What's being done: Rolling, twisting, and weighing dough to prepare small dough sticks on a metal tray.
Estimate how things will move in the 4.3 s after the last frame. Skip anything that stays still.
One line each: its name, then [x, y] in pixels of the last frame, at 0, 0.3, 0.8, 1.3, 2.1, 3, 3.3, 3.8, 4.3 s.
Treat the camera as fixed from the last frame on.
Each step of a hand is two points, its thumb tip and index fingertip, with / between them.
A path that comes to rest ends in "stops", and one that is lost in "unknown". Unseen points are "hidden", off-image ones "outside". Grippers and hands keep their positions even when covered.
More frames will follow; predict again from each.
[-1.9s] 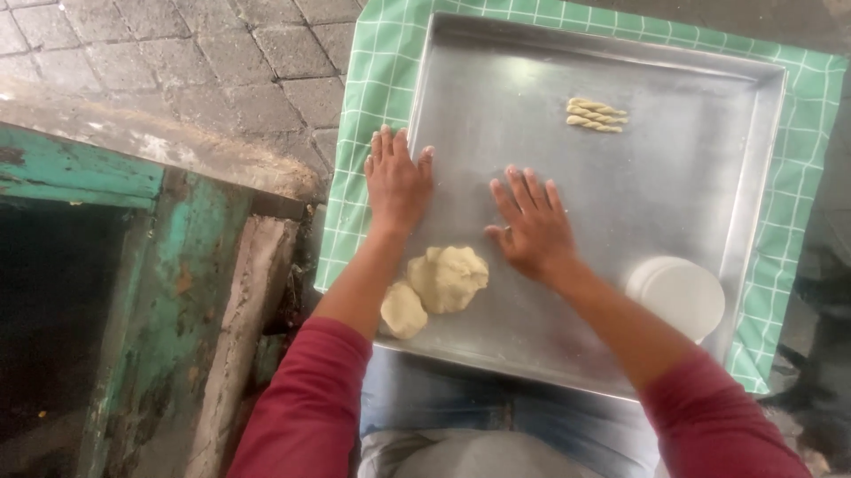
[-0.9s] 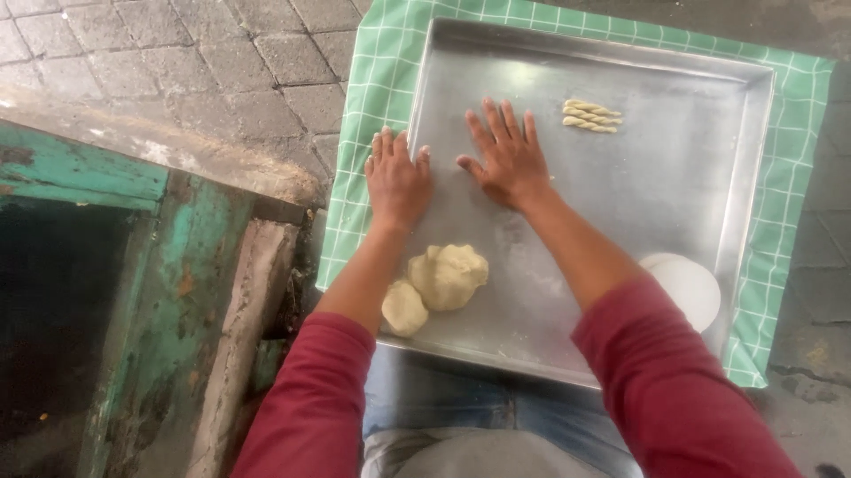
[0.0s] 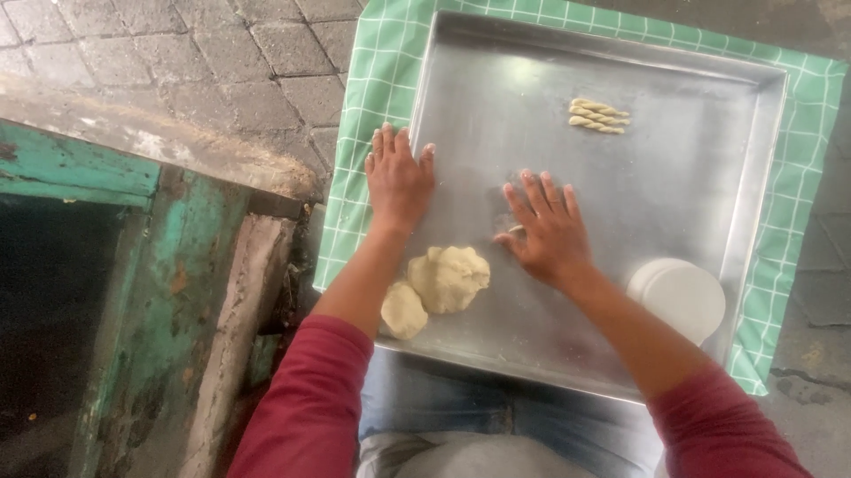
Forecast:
thin dough strand: [535, 224] [534, 221] [534, 214] [533, 208] [512, 177] [511, 179] [503, 151] [506, 154] [507, 163]
right hand: [497, 236]/[505, 189] [473, 173]/[487, 122] [487, 201]/[502, 144] [484, 218]/[501, 155] [454, 141]/[465, 92] [470, 199]/[473, 136] [444, 136]/[459, 80] [449, 144]/[462, 88] [455, 176]/[478, 109]

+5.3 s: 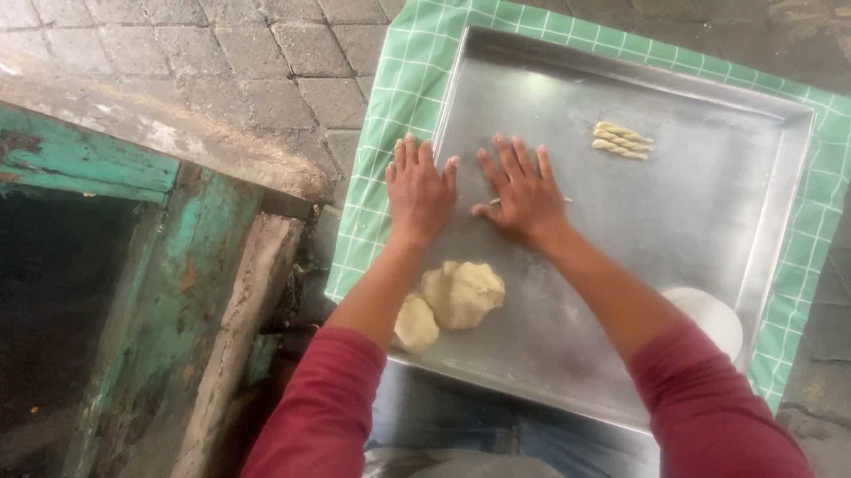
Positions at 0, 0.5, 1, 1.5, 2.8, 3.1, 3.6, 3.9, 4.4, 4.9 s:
thin dough strand: [529, 199] [527, 195] [531, 175] [524, 188] [529, 187] [532, 189] [536, 199] [531, 205] [532, 211] [531, 216]
left hand: [454, 159]/[428, 144] [449, 155]/[422, 134] [501, 197]/[499, 156] [511, 233]/[515, 191] [501, 223]/[502, 186] [505, 227]/[502, 185] [523, 239]/[522, 195] [527, 246]/[525, 208] [521, 252]/[522, 216] [522, 259]/[520, 219]
right hand: [468, 212]/[480, 154] [465, 194]/[475, 144] [536, 132]/[542, 91] [523, 223]/[532, 185] [528, 223]/[554, 178] [528, 231]/[560, 185] [539, 223]/[553, 185] [530, 242]/[535, 205] [535, 246]/[545, 208] [543, 252]/[555, 213]

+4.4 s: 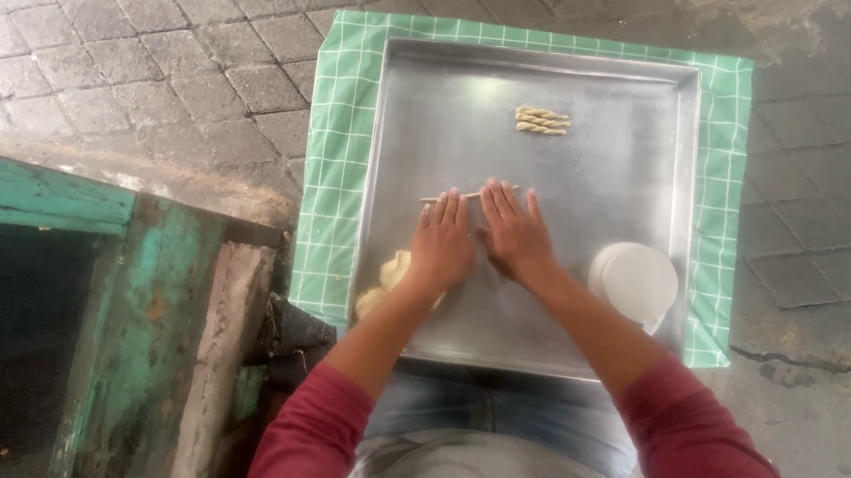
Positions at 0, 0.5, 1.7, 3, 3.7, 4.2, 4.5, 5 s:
thin dough strand: [471, 195] [471, 199] [478, 191] [487, 198] [494, 191] [498, 195] [501, 194] [486, 191]
left hand: [465, 232]/[463, 201] [467, 239]/[461, 204] [454, 225]/[442, 192] [479, 238]/[476, 202] [486, 224]/[485, 186] [486, 233]/[483, 195] [487, 229]/[484, 189] [484, 223]/[471, 189]
right hand: [480, 227]/[483, 192] [487, 231]/[493, 195] [499, 213]/[513, 178] [500, 230]/[497, 199] [504, 208]/[505, 177] [512, 217]/[518, 184] [516, 213]/[525, 180] [486, 215]/[486, 184]

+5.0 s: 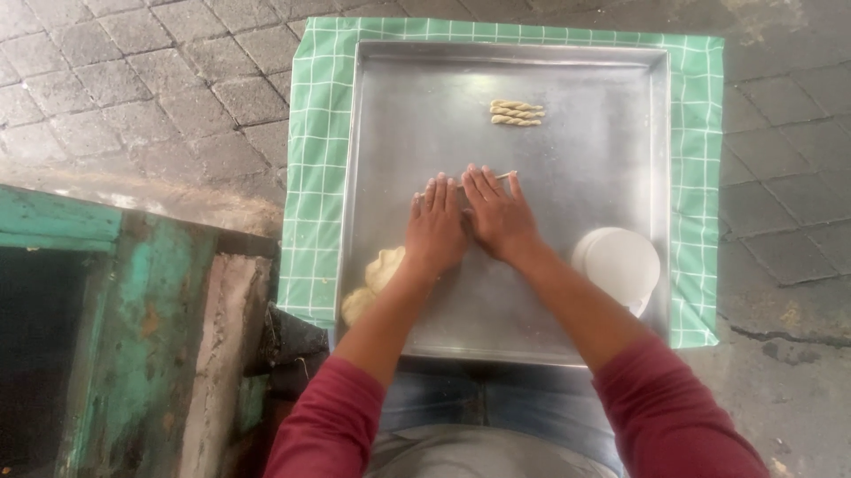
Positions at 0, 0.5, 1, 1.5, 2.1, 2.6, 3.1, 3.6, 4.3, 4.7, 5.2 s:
thin dough strand: [464, 185] [462, 188] [466, 189] [472, 190] [470, 191] [471, 205] [471, 209] [479, 216] [476, 216] [469, 226] [470, 230]
left hand: [464, 217]/[450, 184] [457, 225]/[448, 190] [456, 228]/[442, 189] [453, 242]/[440, 201] [425, 212]/[422, 217] [472, 228]/[472, 225] [450, 211]/[461, 209] [471, 203]/[471, 201] [464, 202]/[466, 203] [449, 228]/[451, 227] [453, 225]/[453, 222]
right hand: [466, 209]/[464, 178] [470, 212]/[470, 180] [483, 211]/[488, 178] [504, 217]/[508, 188] [508, 198]/[512, 198] [484, 221]/[481, 219] [481, 226]/[484, 219] [492, 233]/[491, 228] stops

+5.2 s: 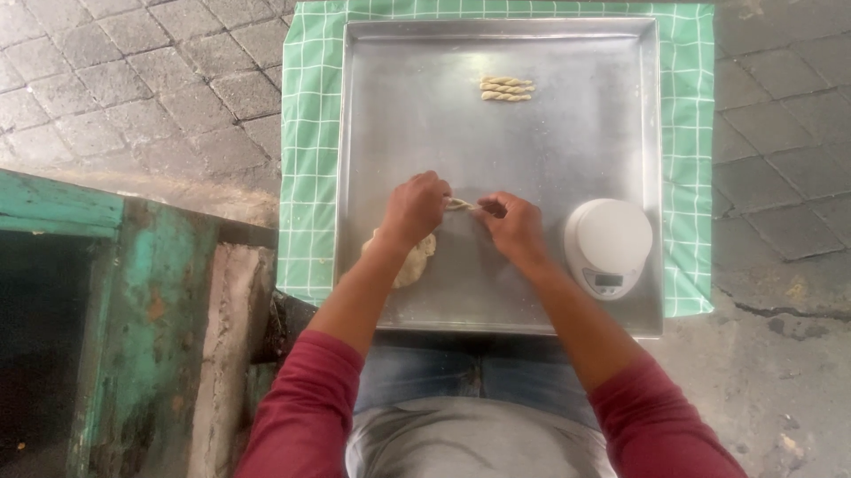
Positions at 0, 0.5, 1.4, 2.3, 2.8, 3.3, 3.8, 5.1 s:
thin dough strand: [461, 204] [460, 210] [461, 216] [459, 221] [460, 219] [461, 222] [465, 225] [463, 230]
left hand: [445, 201]/[445, 198] [441, 211]/[444, 208] [443, 217]/[443, 212] [441, 223]/[437, 220] [438, 221]/[439, 215] [439, 222]/[441, 220] [438, 225]/[439, 222] [436, 233]/[437, 229]
right hand: [480, 210]/[480, 202] [483, 208]/[485, 205] [478, 217]/[481, 211] [478, 216]/[483, 218] [476, 213]/[489, 223] [477, 220]/[500, 235] [485, 236]/[491, 234] [480, 230]/[493, 231]

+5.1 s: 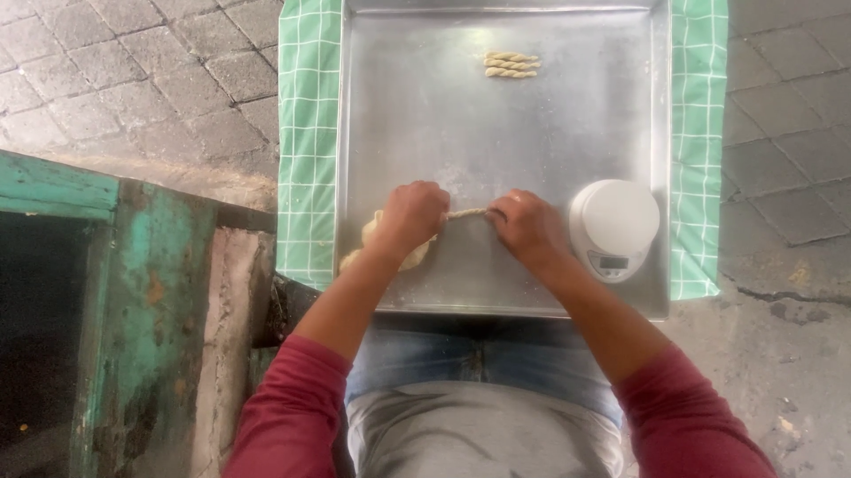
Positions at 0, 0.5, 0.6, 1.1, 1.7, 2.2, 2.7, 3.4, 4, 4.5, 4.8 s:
thin dough strand: [467, 212] [477, 186] [487, 157] [513, 82] stops
left hand: [439, 216]/[440, 212] [450, 183]/[452, 178] [460, 154]/[464, 152] [489, 85]/[490, 81] [486, 79]/[489, 78] [487, 86]/[485, 85] [482, 86]/[483, 84] [475, 87]/[477, 83] [479, 96]/[477, 79] [470, 110]/[470, 88] [439, 223]/[431, 180]
right hand: [484, 212]/[497, 213] [499, 181]/[509, 188] [508, 153]/[521, 159] [534, 76]/[548, 84] [540, 78]/[543, 81] [543, 83]/[543, 84] [551, 82]/[543, 82] [555, 93]/[542, 81] [570, 96]/[550, 78] [574, 90]/[558, 73] [489, 167]/[490, 155]

